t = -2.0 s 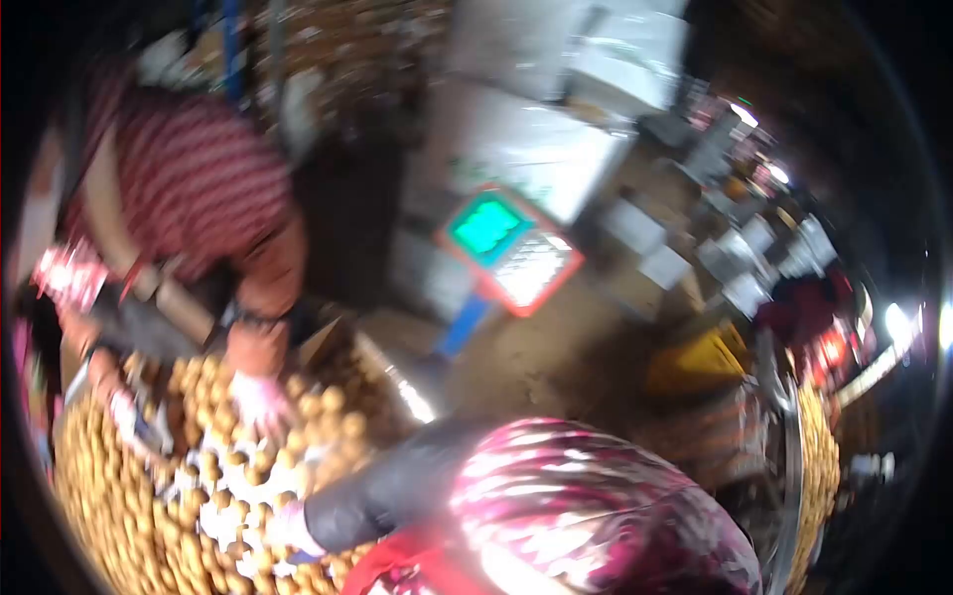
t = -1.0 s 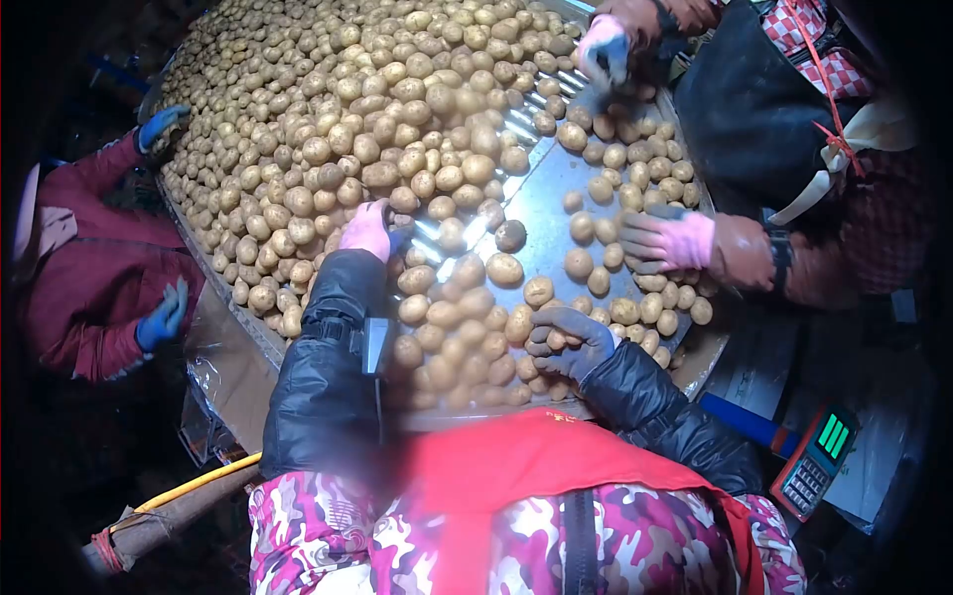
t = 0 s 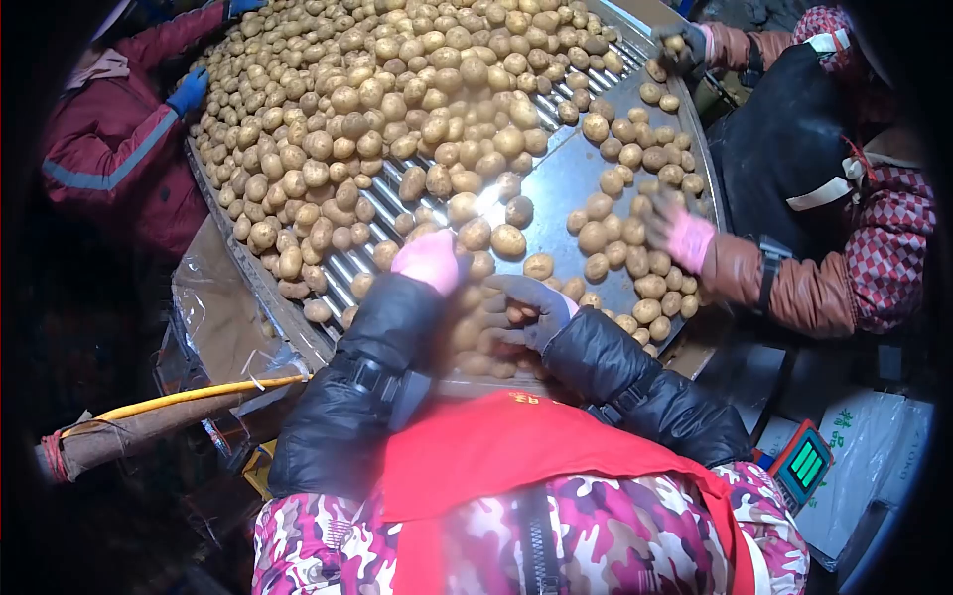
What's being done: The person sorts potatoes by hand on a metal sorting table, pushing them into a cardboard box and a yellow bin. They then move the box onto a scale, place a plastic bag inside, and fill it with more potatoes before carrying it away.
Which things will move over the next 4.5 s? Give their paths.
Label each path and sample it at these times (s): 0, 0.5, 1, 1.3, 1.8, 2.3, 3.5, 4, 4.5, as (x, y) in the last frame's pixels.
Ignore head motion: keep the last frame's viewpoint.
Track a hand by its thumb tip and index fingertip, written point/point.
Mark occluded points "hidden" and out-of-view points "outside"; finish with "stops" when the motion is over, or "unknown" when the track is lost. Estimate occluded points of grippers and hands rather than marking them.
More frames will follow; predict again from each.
handful of small potatoes: (518, 314) (480, 315) (436, 334) (447, 338) (465, 309) (422, 352) hidden hidden hidden
left hand: (458, 253)/(449, 242) (407, 290)/(437, 275) (404, 352)/(394, 309) (353, 428)/(350, 401) (268, 408)/(286, 397) (392, 325)/(421, 316) (387, 367)/(372, 343) (445, 254)/(435, 222) (517, 287)/(519, 240)
right hand: (509, 312)/(488, 285) (483, 351)/(462, 291) (431, 300)/(412, 318) (447, 302)/(426, 322) (476, 259)/(456, 274) (412, 346)/(390, 317) (468, 549)/(441, 543) (484, 346)/(500, 339) (481, 311)/(468, 289)

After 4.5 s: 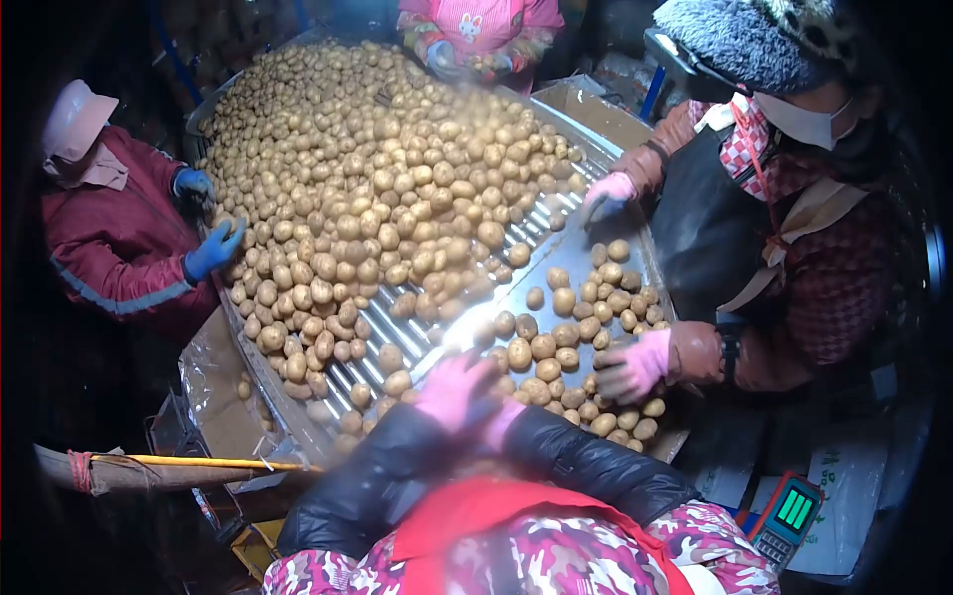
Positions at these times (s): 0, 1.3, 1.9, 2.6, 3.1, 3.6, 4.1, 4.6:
left hand: (491, 399)/(492, 360) (468, 286)/(461, 260) (449, 289)/(455, 276) (447, 297)/(452, 287) (492, 337)/(489, 324) (489, 350)/(484, 339) (464, 381)/(458, 364) (456, 410)/(448, 384)
right hand: (463, 419)/(452, 400) (527, 413)/(528, 380) (526, 415)/(527, 381) (523, 406)/(526, 374) (524, 406)/(525, 371) (521, 502)/(508, 481) (525, 523)/(514, 506) (516, 539)/(502, 523)

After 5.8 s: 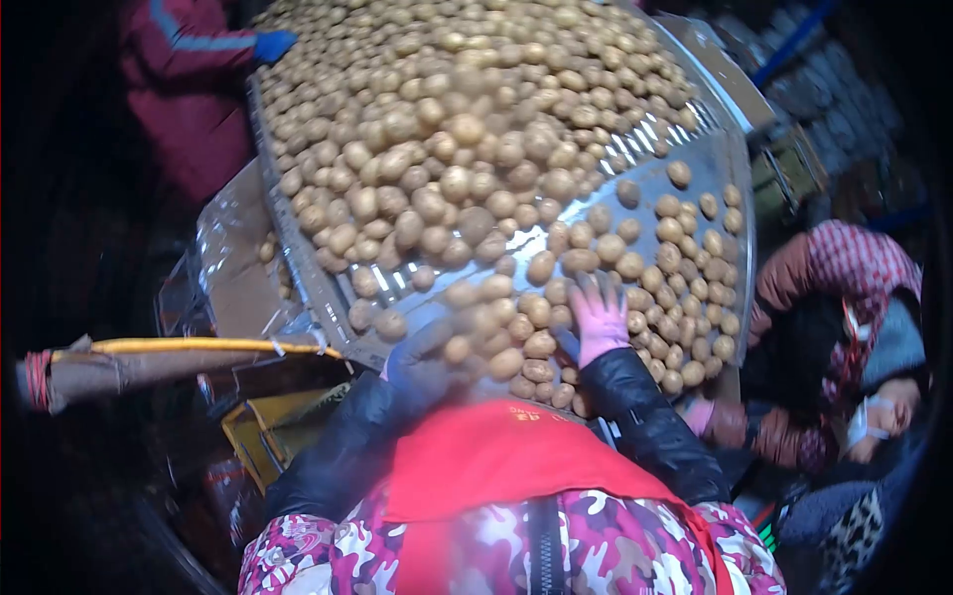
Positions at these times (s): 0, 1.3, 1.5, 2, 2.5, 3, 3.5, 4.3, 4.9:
left hand: (462, 355)/(475, 322) (464, 223)/(443, 185) (461, 275)/(450, 232) (460, 335)/(460, 292) (501, 232)/(488, 181) (568, 340)/(591, 299) (508, 221)/(511, 209) (509, 205)/(505, 197) (507, 217)/(497, 210)
right hand: (559, 326)/(572, 283) (567, 338)/(579, 298) (551, 299)/(568, 253) (525, 177)/(535, 145) (586, 285)/(619, 247) (588, 292)/(613, 250) (533, 238)/(534, 198) (561, 175)/(551, 148) (614, 230)/(611, 217)

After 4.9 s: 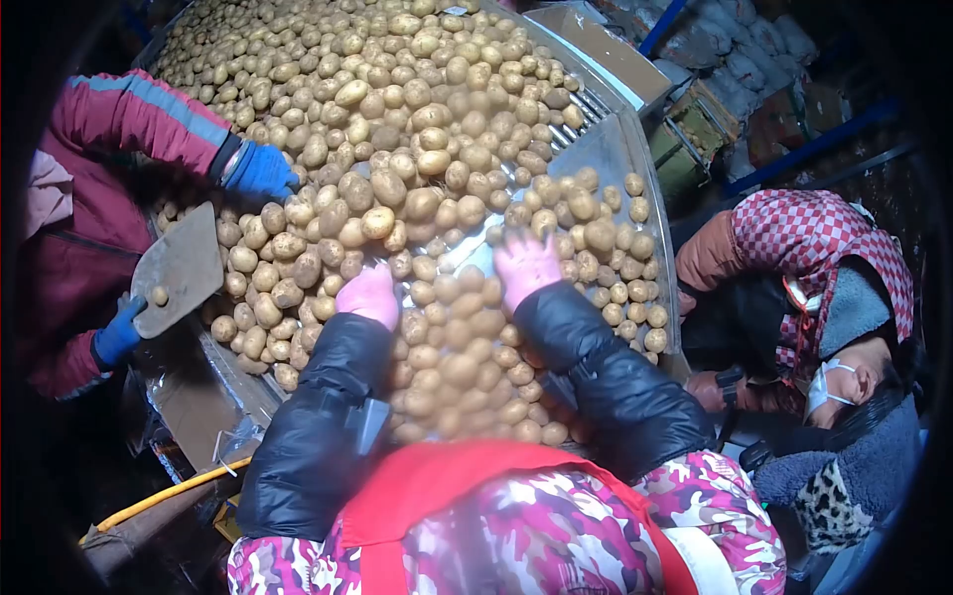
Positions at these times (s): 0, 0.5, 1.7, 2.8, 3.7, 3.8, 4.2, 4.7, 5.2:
handful of potatoes: hidden hidden hidden (368, 375) (397, 449) (394, 459) (401, 488) hidden hidden
left hand: (396, 284)/(386, 278) (407, 375)/(406, 359) (350, 284)/(351, 275) (381, 363)/(382, 368) (377, 425)/(411, 415) (374, 435)/(404, 426) (405, 461)/(413, 465) (399, 491)/(405, 475) (291, 524)/(288, 512)
right hand: (507, 265)/(502, 252) (431, 269)/(427, 254) (445, 261)/(447, 242) (489, 325)/(479, 295) (375, 453)/(359, 407) (374, 417)/(371, 388) (369, 448)/(377, 459) (376, 443)/(372, 434) (411, 350)/(413, 334)

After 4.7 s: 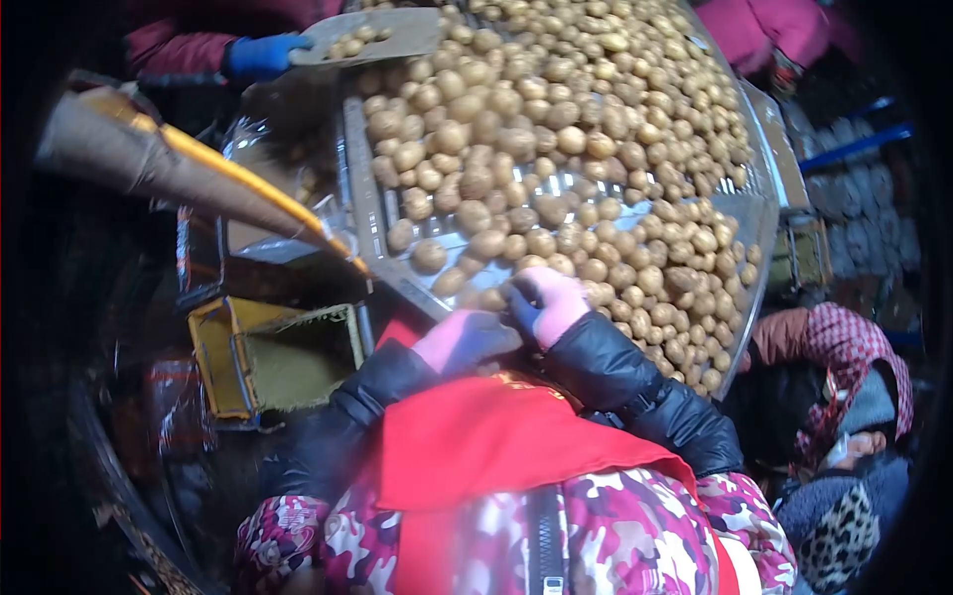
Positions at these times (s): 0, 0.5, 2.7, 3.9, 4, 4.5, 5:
round potato: hidden hidden hidden (458, 226) (445, 252) (449, 255) (451, 263)
left hand: (496, 363)/(521, 347) (307, 349)/(305, 338) (291, 262)/(300, 266) (453, 200)/(467, 199) (435, 218)/(459, 223) (457, 236)/(472, 245) (450, 235)/(466, 248)
right hand: (504, 303)/(504, 293) (581, 245)/(588, 234) (562, 292)/(567, 260) (585, 229)/(594, 196) (595, 154)/(610, 122) (565, 209)/(571, 178) (628, 169)/(643, 144)

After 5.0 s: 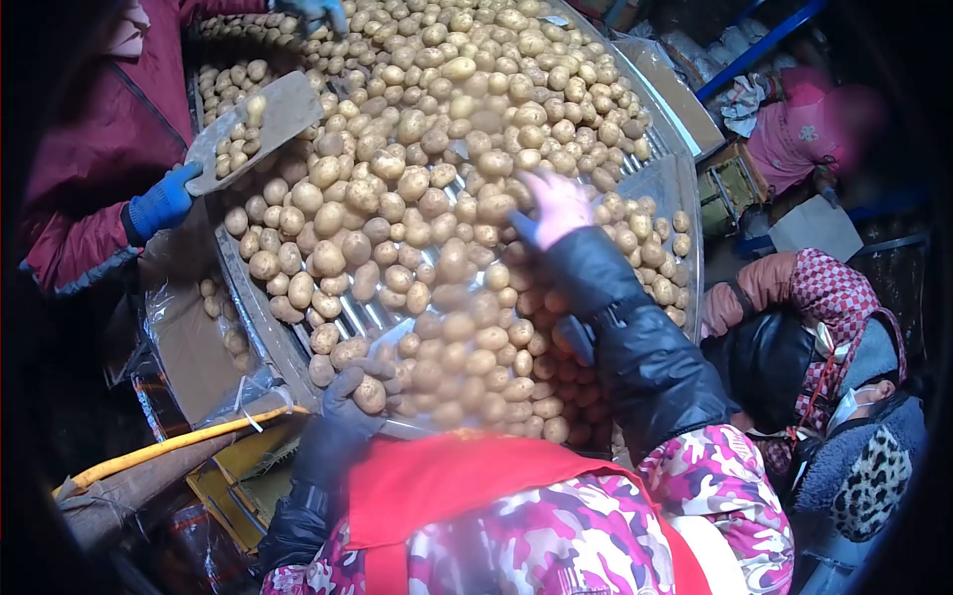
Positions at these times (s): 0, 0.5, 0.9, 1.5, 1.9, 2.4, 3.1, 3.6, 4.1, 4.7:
round potato: (369, 394) (384, 414) (376, 411) (365, 411) (367, 408) (372, 401) (315, 493) hidden hidden hidden
oval potato: hidden hidden (395, 385) (383, 387) (383, 381) (381, 368) (288, 467) hidden hidden hidden
left hand: (357, 371)/(378, 371) (404, 392)/(406, 357) (395, 387)/(407, 365) (390, 396)/(400, 373) (384, 382)/(400, 363) (364, 360)/(380, 340) (267, 461)/(301, 439) (222, 414)/(226, 403) (294, 317)/(283, 296) (334, 346)/(326, 353)
right hand: (511, 220)/(520, 183) (415, 349)/(418, 315) (471, 242)/(479, 220) (471, 219)/(479, 198) (478, 205)/(487, 190) (441, 302)/(436, 269) (412, 384)/(399, 352) (443, 297)/(439, 253) (425, 394)/(405, 374) (489, 330)/(489, 293)

